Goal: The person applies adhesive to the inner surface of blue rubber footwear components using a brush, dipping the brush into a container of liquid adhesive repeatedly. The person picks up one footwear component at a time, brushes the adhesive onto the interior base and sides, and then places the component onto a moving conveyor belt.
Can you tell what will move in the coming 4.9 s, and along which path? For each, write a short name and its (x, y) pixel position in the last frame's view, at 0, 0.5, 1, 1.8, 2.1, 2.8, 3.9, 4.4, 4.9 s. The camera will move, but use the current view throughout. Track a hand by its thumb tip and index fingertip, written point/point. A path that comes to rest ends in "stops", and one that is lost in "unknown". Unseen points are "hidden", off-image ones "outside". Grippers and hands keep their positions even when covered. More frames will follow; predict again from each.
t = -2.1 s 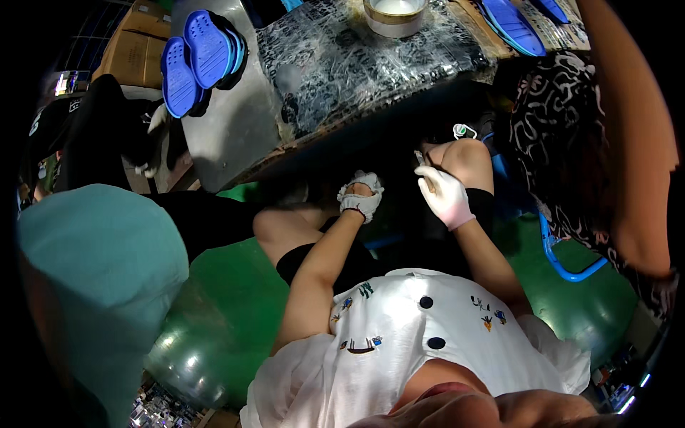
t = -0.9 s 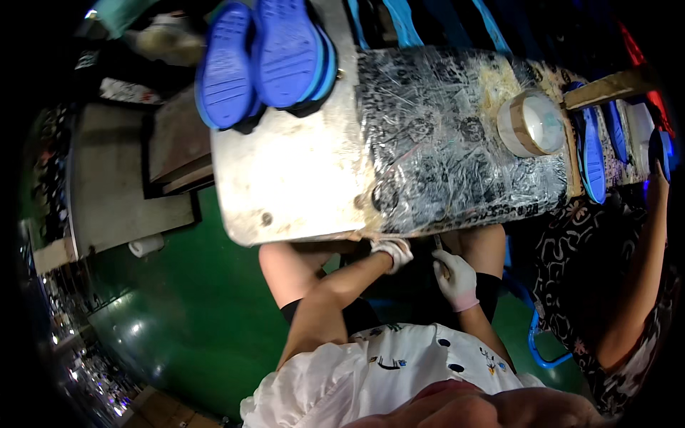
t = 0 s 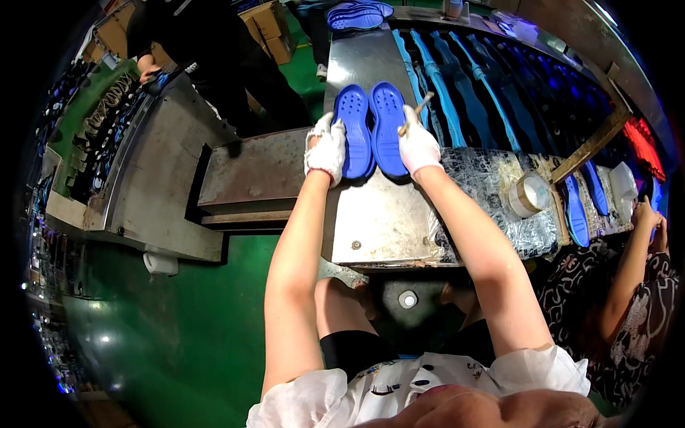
wooden-handled glue brush: (415, 113) (446, 139) (536, 285) (543, 177) (565, 185) (572, 249) (536, 335) (524, 325) (526, 332)
blue perforated shoe sole: (390, 128) (403, 168) (434, 305) (430, 318) (437, 319) (448, 330) (425, 233) (434, 234) (441, 237)
blue perforated shoe sole: (353, 131) (355, 153) (359, 177) (359, 177) (359, 177) (359, 177) hidden hidden hidden
left hand: (342, 124)/(330, 118) (377, 178)/(350, 158) (442, 328)/(431, 313) (430, 334)/(420, 324) (435, 335)/(425, 323) (440, 345)/(432, 331) (465, 266)/(431, 252) (471, 272)/(438, 254) (481, 277)/(445, 254)
right hand: (404, 131)/(406, 111) (428, 160)/(435, 140) (524, 293)/(532, 283) (548, 166)/(551, 173) (564, 177)/(565, 178) (569, 247)/(574, 242) (538, 336)/(545, 332) (518, 325)/(522, 323) (523, 326)/(528, 326)

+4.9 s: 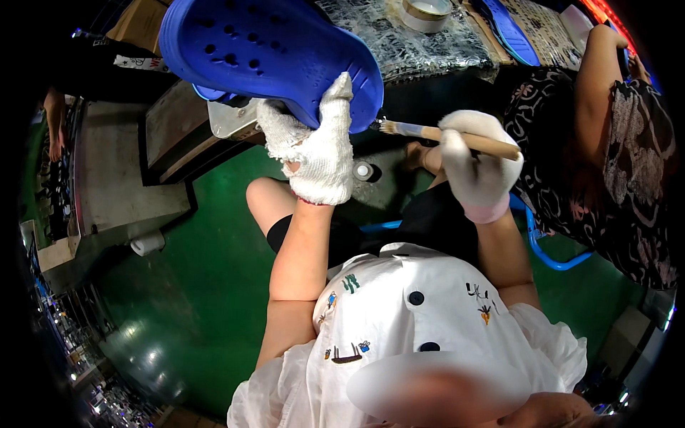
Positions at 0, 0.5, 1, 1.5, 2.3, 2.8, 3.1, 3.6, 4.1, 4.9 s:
wooden-handled glue brush: (447, 137) (442, 132) (445, 156) (427, 154) (418, 154) (474, 130) (442, 131) (451, 141) (457, 150) (489, 158)
blue perforated shoe sole: (276, 56) (279, 60) (435, 53) (498, 17) (519, 24) (519, 24) (519, 24) (519, 24) (519, 24) hidden
blue perforated shoe sole: hidden hidden (221, 35) (221, 35) (215, 42) (263, 47) (274, 56) (270, 70) (261, 81) (377, 25)
left hand: (345, 79)/(293, 71) (347, 86)/(295, 70) (442, 77)/(419, 61) (545, 38)/(527, 30) (200, 63)/(203, 73) (321, 91)/(285, 96) (334, 100)/(296, 105) (331, 106)/(288, 101) (329, 110)/(281, 99) (391, 81)/(358, 74)
right hand: (439, 130)/(445, 126) (442, 125)/(445, 126) (434, 150)/(433, 158) (418, 151)/(419, 155) (418, 147)/(416, 152) (481, 135)/(484, 122) (441, 132)/(450, 124) (445, 140)/(449, 133) (446, 143)/(451, 141) (500, 155)/(496, 149)

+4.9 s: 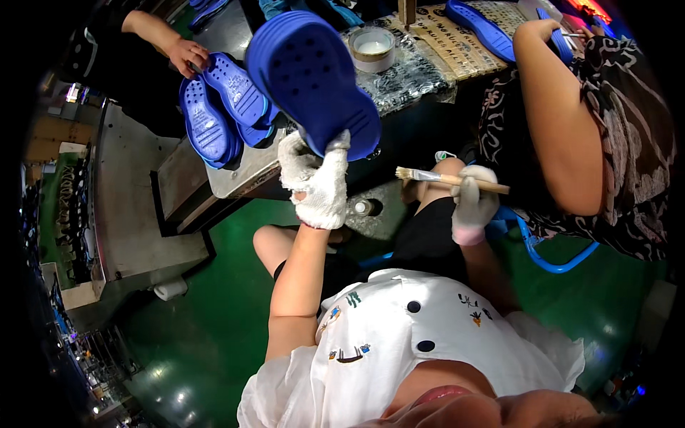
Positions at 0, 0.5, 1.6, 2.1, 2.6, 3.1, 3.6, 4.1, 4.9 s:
wooden-handled glue brush: (452, 180) (429, 187) (410, 190) (412, 190) (414, 189) (377, 191) (379, 196) (369, 194) (413, 174)
blue perforated shoe sole: (316, 88) (373, 93) (452, 35) (452, 35) (452, 35) (452, 35) (452, 35) (452, 35) hidden
blue perforated shoe sole: (238, 90) (238, 90) (240, 90) (256, 140) (239, 166) (241, 179) (238, 186) (242, 189) (243, 172)
left hand: (341, 134)/(314, 133) (384, 131)/(364, 129) (231, 98)/(215, 103) (231, 129)/(222, 146) (248, 171)/(246, 165) (287, 177)/(257, 176) (286, 181)/(264, 177) (292, 180)/(270, 175) (292, 167)/(264, 162)
right hand: (462, 175)/(458, 170) (432, 183)/(430, 183) (414, 182)/(414, 183) (416, 183)/(415, 183) (418, 182)/(417, 181) (379, 194)/(379, 185) (375, 196)/(373, 191) (375, 191)/(369, 187) (412, 171)/(410, 173)

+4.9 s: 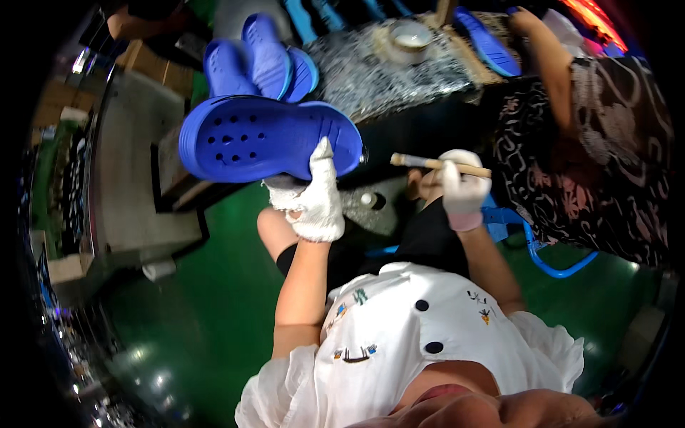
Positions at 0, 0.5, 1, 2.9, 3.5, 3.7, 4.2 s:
wooden-handled glue brush: (440, 165) (421, 181) (418, 178) (419, 170) (418, 173) (416, 176) (428, 178)
blue perforated shoe sole: (271, 139) (476, 58) (487, 41) stops
blue perforated shoe sole: (227, 73) (227, 73) (227, 73) (263, 114) (254, 126) (259, 125) (265, 123)
left hand: (325, 139)/(293, 132) (485, 64)/(467, 55) (501, 68)/(495, 57) (280, 125)/(221, 138) (278, 134)/(227, 141) (280, 136)/(233, 140) (286, 134)/(240, 137)
right hand: (439, 162)/(438, 163) (418, 177)/(419, 179) (416, 175)/(418, 180) (413, 172)/(415, 170) (413, 173)/(416, 166) (419, 174)/(415, 173) (421, 175)/(426, 176)

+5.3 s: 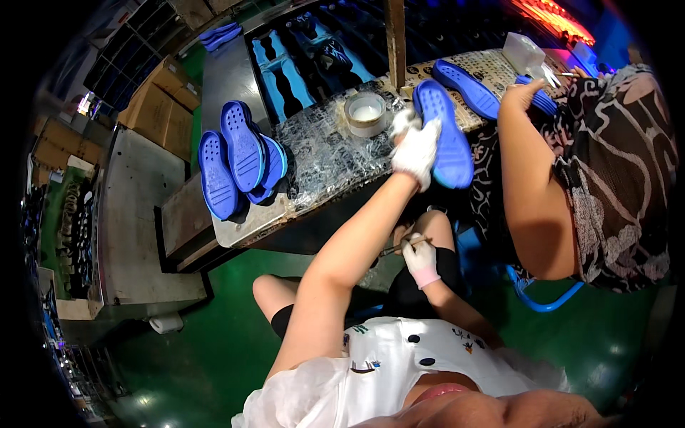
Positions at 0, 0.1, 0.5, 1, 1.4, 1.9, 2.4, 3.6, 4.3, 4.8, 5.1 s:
wooden-handled glue brush: (404, 246) (403, 246) (431, 191) (384, 97) (389, 96) (394, 102) (387, 215) (369, 235) (417, 221) (399, 243) (401, 238)
blue perforated shoe sole: (443, 133) (439, 107) (437, 99) stops
blue perforated shoe sole: (243, 146) (243, 146) (243, 146) (243, 146) (240, 146) (209, 139) (215, 214) (231, 222) (265, 191) (468, 94) (467, 73)
left hand: (438, 119)/(413, 110) (436, 103)/(404, 91) (238, 136)/(222, 133) (247, 146)/(231, 148) (245, 147)/(228, 149) (213, 136)/(211, 145) (265, 202)/(227, 203) (285, 215)/(239, 207) (300, 194)/(259, 188) (469, 94)/(460, 104) (440, 154)/(438, 145)
right hand: (403, 239)/(406, 241) (403, 240)/(405, 240) (441, 193)/(438, 193) (379, 96)/(385, 95) (385, 94)/(390, 91) (390, 101)/(395, 95) (393, 215)/(393, 205) (370, 229)/(367, 226) (419, 219)/(422, 216) (403, 237)/(403, 237) (403, 234)/(404, 234)

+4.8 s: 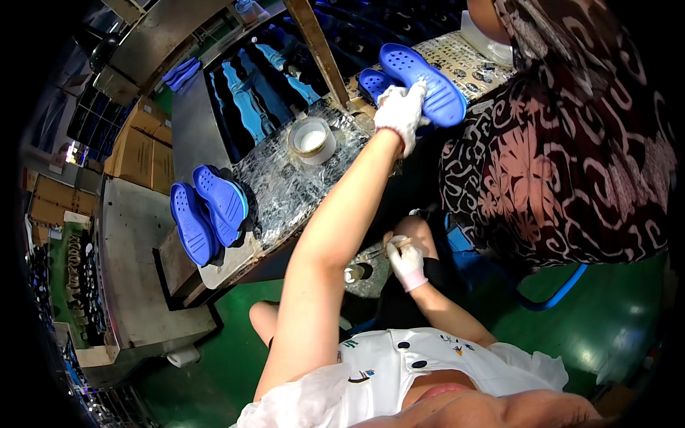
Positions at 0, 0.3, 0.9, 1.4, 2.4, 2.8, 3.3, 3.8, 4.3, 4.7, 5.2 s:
wooden-handled glue brush: (385, 249) (387, 244) (333, 106) (332, 104) (344, 108) (359, 138) (309, 256) (308, 236) (314, 236) (341, 223) (315, 255)
blue perforated shoe sole: (424, 83) (419, 62) (419, 62) (419, 62) hidden hidden hidden hidden hidden hidden hidden
blue perforated shoe sole: (193, 223) (193, 223) (198, 206) (199, 208) (197, 211) (161, 222) (168, 253) (165, 264) (174, 265) (168, 256) (166, 263)
left hand: (425, 84)/(420, 96) (402, 153)/(398, 144) (206, 227)/(201, 232) (207, 231)/(205, 235) (189, 206)/(189, 213) (163, 221)/(167, 217) (211, 255)/(178, 264) (205, 265)/(184, 266) (220, 272)/(193, 270) (206, 255)/(183, 259) (213, 264)/(195, 262)
right hand: (389, 244)/(389, 243) (389, 240)/(390, 239) (333, 101)/(338, 99) (327, 104)/(331, 99) (341, 109)/(344, 99) (366, 135)/(366, 127) (307, 258)/(306, 251) (310, 247)/(299, 232) (304, 251)/(297, 231) (351, 228)/(340, 216) (318, 258)/(310, 249)

